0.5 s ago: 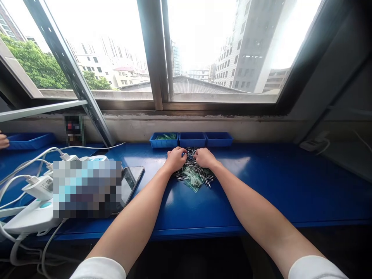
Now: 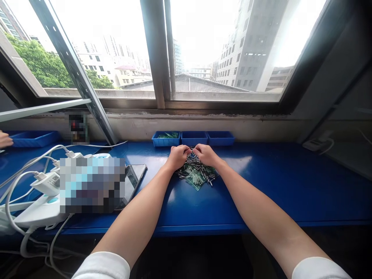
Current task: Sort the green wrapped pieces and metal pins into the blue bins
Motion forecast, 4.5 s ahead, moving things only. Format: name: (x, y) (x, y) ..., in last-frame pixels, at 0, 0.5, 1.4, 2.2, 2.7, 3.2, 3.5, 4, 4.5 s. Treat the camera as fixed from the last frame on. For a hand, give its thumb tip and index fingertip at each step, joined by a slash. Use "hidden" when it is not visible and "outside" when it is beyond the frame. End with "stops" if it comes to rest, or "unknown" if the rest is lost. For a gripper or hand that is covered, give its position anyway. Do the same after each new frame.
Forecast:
metal pin: (192, 150) (192, 148) (206, 135) (206, 134) (212, 135) (213, 137) (211, 134) hidden hidden
left hand: (191, 150)/(192, 152) (189, 149)/(191, 151) (183, 149)/(184, 146) (184, 151)/(185, 149) stops
right hand: (194, 150)/(194, 153) (195, 149)/(194, 149) (205, 147)/(206, 137) (205, 148)/(207, 137) (213, 146)/(213, 137) (212, 147)/(213, 137) (211, 145)/(211, 135) (210, 147)/(213, 136) (197, 149)/(199, 152)

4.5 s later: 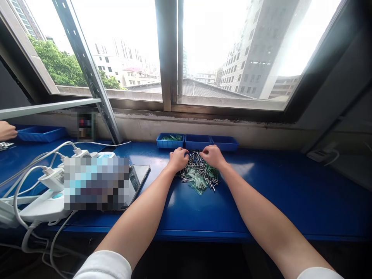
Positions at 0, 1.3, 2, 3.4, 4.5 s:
metal pin: hidden (195, 152) (216, 139) hidden hidden
left hand: (187, 154)/(190, 154) (189, 153)/(193, 155) (184, 152)/(186, 149) (190, 156)/(192, 154) (197, 157)/(198, 157)
right hand: (201, 153)/(203, 156) (199, 154)/(196, 154) (215, 151)/(217, 141) (199, 160)/(197, 159) (200, 149)/(203, 149)

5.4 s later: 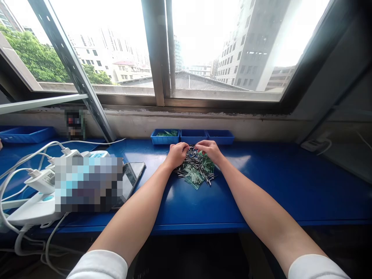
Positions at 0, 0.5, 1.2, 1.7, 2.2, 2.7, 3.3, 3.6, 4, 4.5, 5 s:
metal pin: (192, 146) (210, 133) hidden hidden hidden hidden hidden hidden hidden hidden hidden
metal pin: hidden hidden hidden hidden (192, 147) (192, 147) (191, 147) (192, 147) (195, 145) (213, 133) hidden
left hand: (188, 147)/(190, 149) (182, 147)/(183, 145) (191, 155)/(186, 149) (191, 154)/(188, 150) (190, 151)/(191, 147) (191, 149)/(193, 150) (186, 150)/(190, 153) (188, 150)/(191, 152) (187, 147)/(190, 145) (186, 149)/(189, 149) (190, 154)/(188, 150)
right hand: (196, 146)/(195, 147) (210, 143)/(211, 135) (197, 150)/(197, 148) (192, 155)/(192, 155) (192, 148)/(195, 154) (194, 143)/(197, 155) (197, 144)/(194, 149) (197, 146)/(195, 151) (200, 143)/(199, 146) (209, 143)/(211, 135) (196, 150)/(197, 144)

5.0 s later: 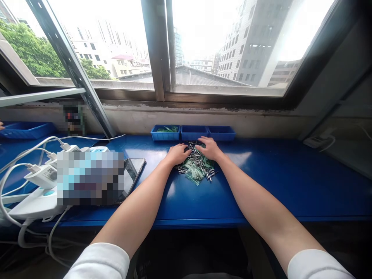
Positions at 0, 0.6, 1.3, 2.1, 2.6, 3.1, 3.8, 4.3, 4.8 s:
green wrapped packet: hidden hidden (197, 140) (194, 140) (178, 132) (155, 112) (165, 129) stops
left hand: (191, 150)/(189, 147) (191, 151)/(189, 147) (193, 145)/(193, 143) (191, 144)/(190, 134) (176, 135)/(178, 133) (160, 124)/(156, 117) (176, 142)/(173, 133) (185, 149)/(181, 152) (188, 139)/(187, 142)
right hand: (196, 146)/(198, 140) (194, 149)/(194, 147) (197, 144)/(199, 136) (194, 142)/(196, 138) (198, 142)/(199, 138) (197, 146)/(196, 141) (199, 146)/(196, 144) (197, 147)/(196, 148) (191, 146)/(190, 147)

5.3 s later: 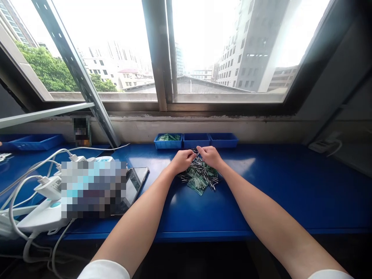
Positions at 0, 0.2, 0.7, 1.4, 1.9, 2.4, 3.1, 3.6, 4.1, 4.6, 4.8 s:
pile of metal pins and green packets: (198, 173) (198, 173) (198, 173) (198, 173) (198, 173) (198, 173) (198, 173) (197, 166) (197, 159) stops
left hand: (196, 155)/(196, 159) (196, 154)/(198, 156) (191, 150)/(188, 145) (187, 153)/(185, 151) (195, 158)/(190, 153) (195, 160)/(193, 154) (195, 156)/(187, 144) (198, 180)/(183, 157) (201, 156)/(197, 156) (195, 152)/(192, 152) (192, 152)/(193, 153)
right hand: (197, 146)/(204, 158) (198, 147)/(202, 157) (205, 145)/(205, 149) (214, 146)/(219, 135) (205, 150)/(205, 143) (197, 157)/(197, 158) (204, 144)/(204, 141) (204, 181)/(207, 155) (198, 148)/(202, 149) (200, 147)/(199, 147) (203, 146)/(201, 146)

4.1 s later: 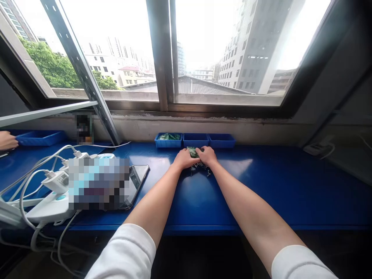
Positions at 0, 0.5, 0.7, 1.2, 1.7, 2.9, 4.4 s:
green wrapped packet: hidden hidden hidden hidden (197, 149) hidden (168, 137)
left hand: (199, 156)/(196, 156) (193, 152)/(191, 152) (191, 152)/(191, 153) (192, 149)/(191, 149) (192, 151)/(195, 146) (178, 145)/(178, 143) (174, 139)/(174, 140)

